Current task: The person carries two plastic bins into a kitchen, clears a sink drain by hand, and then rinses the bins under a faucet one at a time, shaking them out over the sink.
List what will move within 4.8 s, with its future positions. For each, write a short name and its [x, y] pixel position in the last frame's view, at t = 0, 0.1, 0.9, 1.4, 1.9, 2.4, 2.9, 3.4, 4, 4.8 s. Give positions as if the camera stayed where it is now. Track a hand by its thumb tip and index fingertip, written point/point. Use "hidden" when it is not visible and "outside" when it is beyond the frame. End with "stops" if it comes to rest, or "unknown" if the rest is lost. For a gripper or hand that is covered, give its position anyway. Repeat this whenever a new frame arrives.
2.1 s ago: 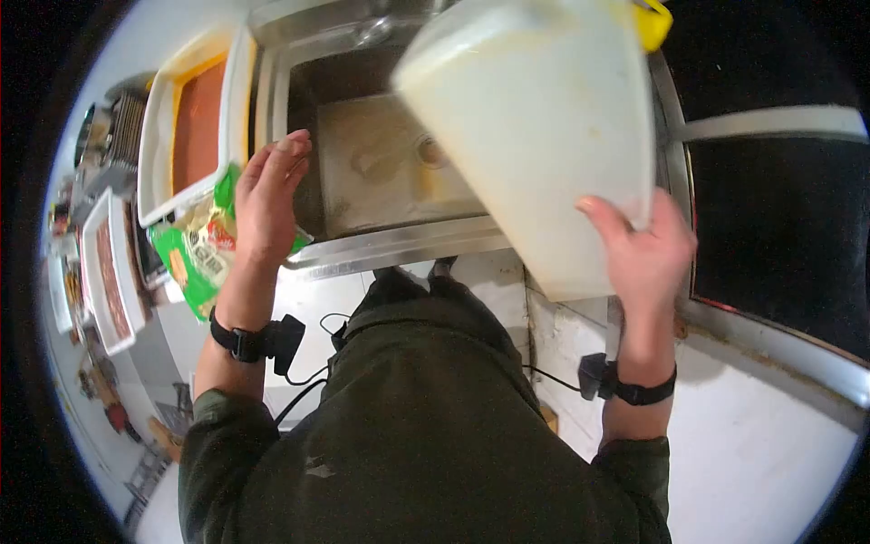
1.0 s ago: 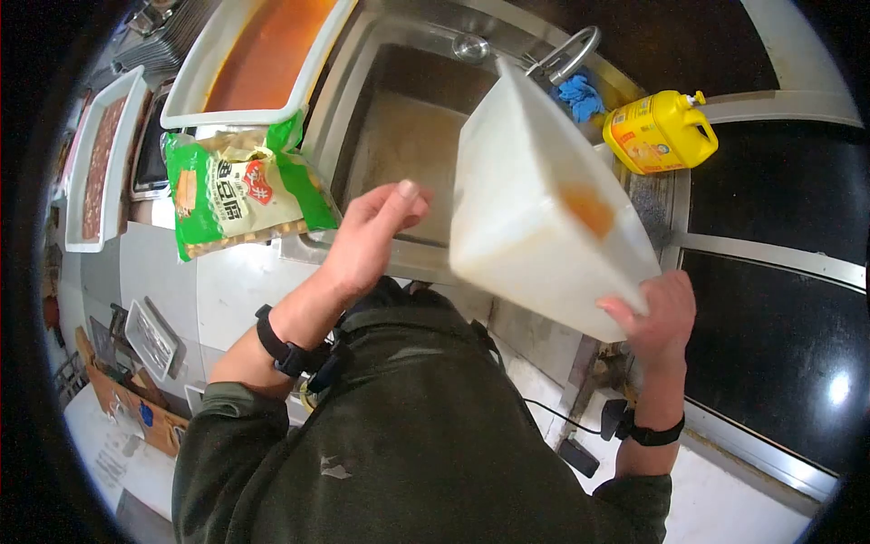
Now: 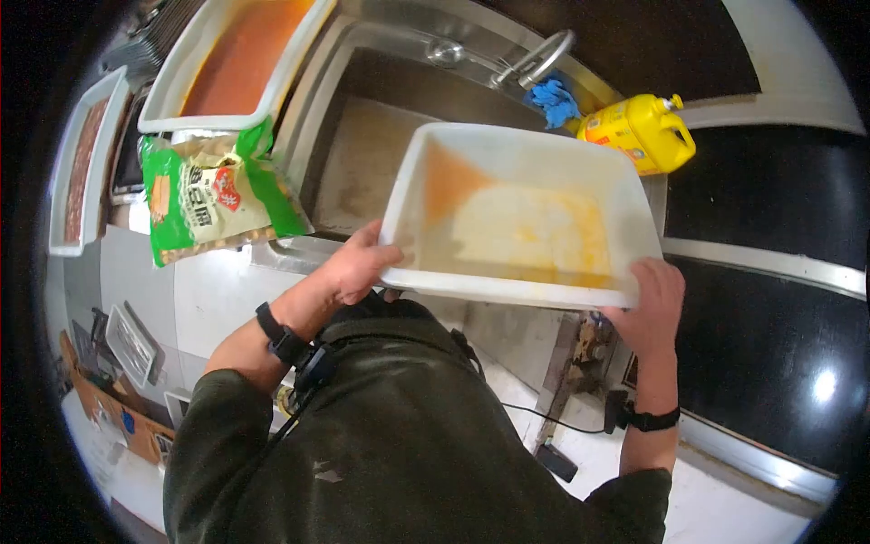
white plastic bin with orange residue: [521, 218] [521, 225] [408, 167] [386, 180] [420, 239] [468, 196] [479, 204] [487, 184] [527, 151] [515, 154]
left hand: [401, 249]/[407, 227] [399, 254]/[407, 231] [267, 264]/[289, 264] [257, 271]/[275, 273] [277, 271]/[290, 276] [273, 275]/[286, 279] [285, 268]/[298, 275] [361, 255]/[368, 263] [413, 188]/[419, 195] [431, 200]/[429, 196]
right hand: [602, 303]/[631, 277] [614, 302]/[645, 283] [505, 143]/[551, 129] [492, 152]/[533, 128] [542, 178]/[573, 158] [577, 153]/[615, 163] [571, 218]/[604, 207] [541, 250]/[561, 241] [606, 239]/[615, 231] [565, 76]/[560, 59]

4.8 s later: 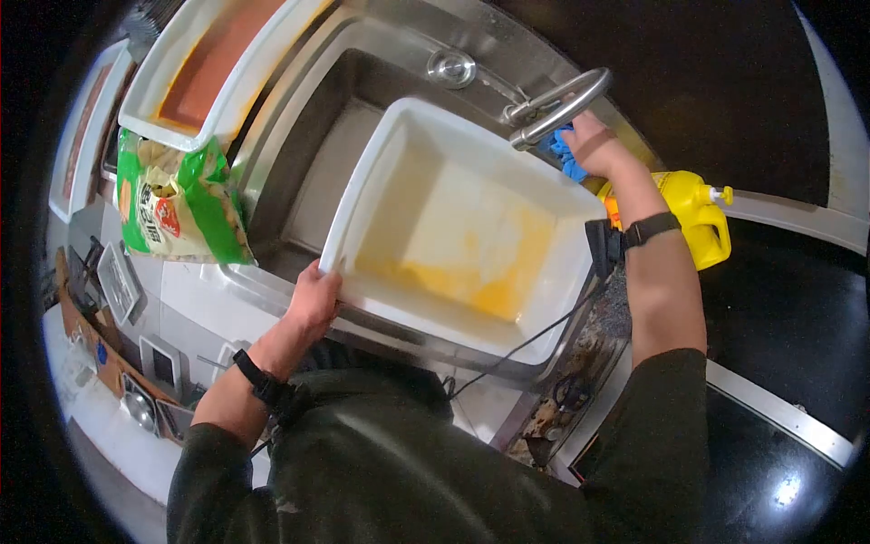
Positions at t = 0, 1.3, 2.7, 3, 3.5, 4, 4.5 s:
white plastic bin with orange residue: [465, 228] [431, 206] [434, 197] [425, 197] [465, 255] [495, 295] [383, 274]
left hand: [339, 277]/[346, 265] [321, 270]/[325, 255] [317, 256]/[320, 240] [316, 257]/[318, 241] [335, 288]/[335, 268] [225, 296]/[239, 297] [194, 301]/[206, 300]
right hand: [567, 128]/[569, 102] [542, 142]/[546, 144] [564, 115]/[556, 110] [568, 143]/[565, 133] [541, 347]/[548, 327] [534, 398]/[550, 381] [450, 369]/[463, 354]

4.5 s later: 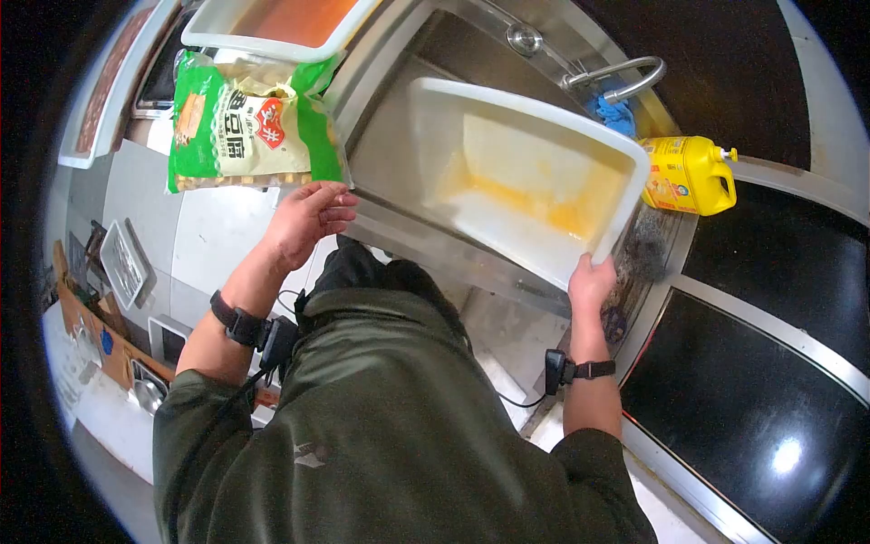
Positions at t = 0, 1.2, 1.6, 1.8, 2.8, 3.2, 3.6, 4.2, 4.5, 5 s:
white plastic bin with orange residue: [523, 180] [579, 125] [591, 108] [611, 107] [553, 104] [513, 54] outside outside outside outside
left hand: [337, 185]/[346, 189] [360, 156]/[365, 163] [405, 126]/[403, 90] [468, 129]/[474, 93] [444, 120]/[441, 94] [353, 79]/[349, 58] [357, 18]/outside outside outside outside
right hand: [587, 256]/[594, 246] [654, 230]/[693, 216] [676, 205]/[693, 176] [689, 182]/[695, 144] [571, 194]/[564, 183] [544, 216]/[539, 217] [501, 166]/[494, 149] [462, 115]/[454, 102] [488, 134]/[485, 117] [572, 150]/[578, 143]

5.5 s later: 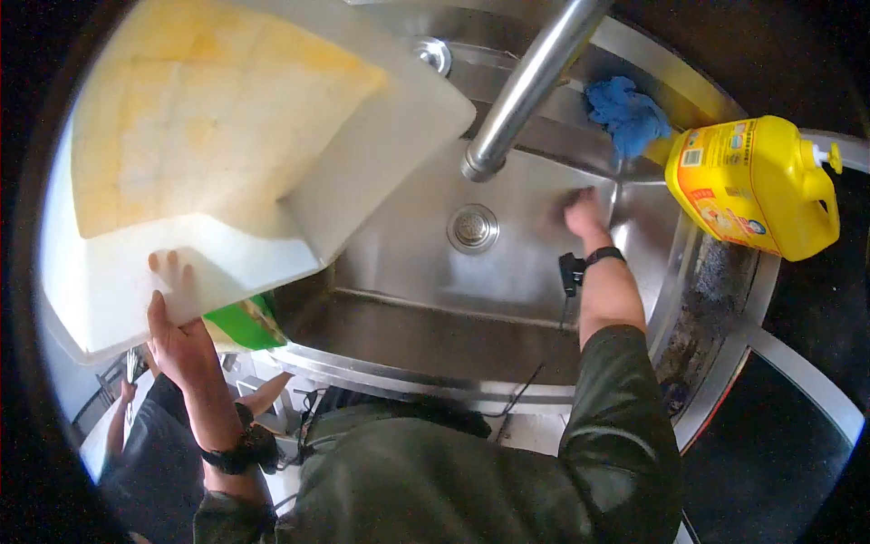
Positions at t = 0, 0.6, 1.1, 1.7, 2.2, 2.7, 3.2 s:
white plastic bin with orange residue: [238, 156] [228, 214] [233, 275] [257, 364] [327, 365] [333, 428] [329, 457]
left hand: [163, 297]/[159, 269] [177, 323]/[166, 301] [190, 370]/[176, 343] [236, 399]/[234, 380] [310, 407]/[317, 392] [317, 466]/[332, 456] [314, 491]/[325, 490]
right hand: [564, 206]/[569, 198] [469, 269]/[465, 249] [470, 288]/[488, 247] [418, 392]/[453, 350] [400, 455]/[415, 432] [410, 472]/[416, 468] [390, 489]/[395, 488]

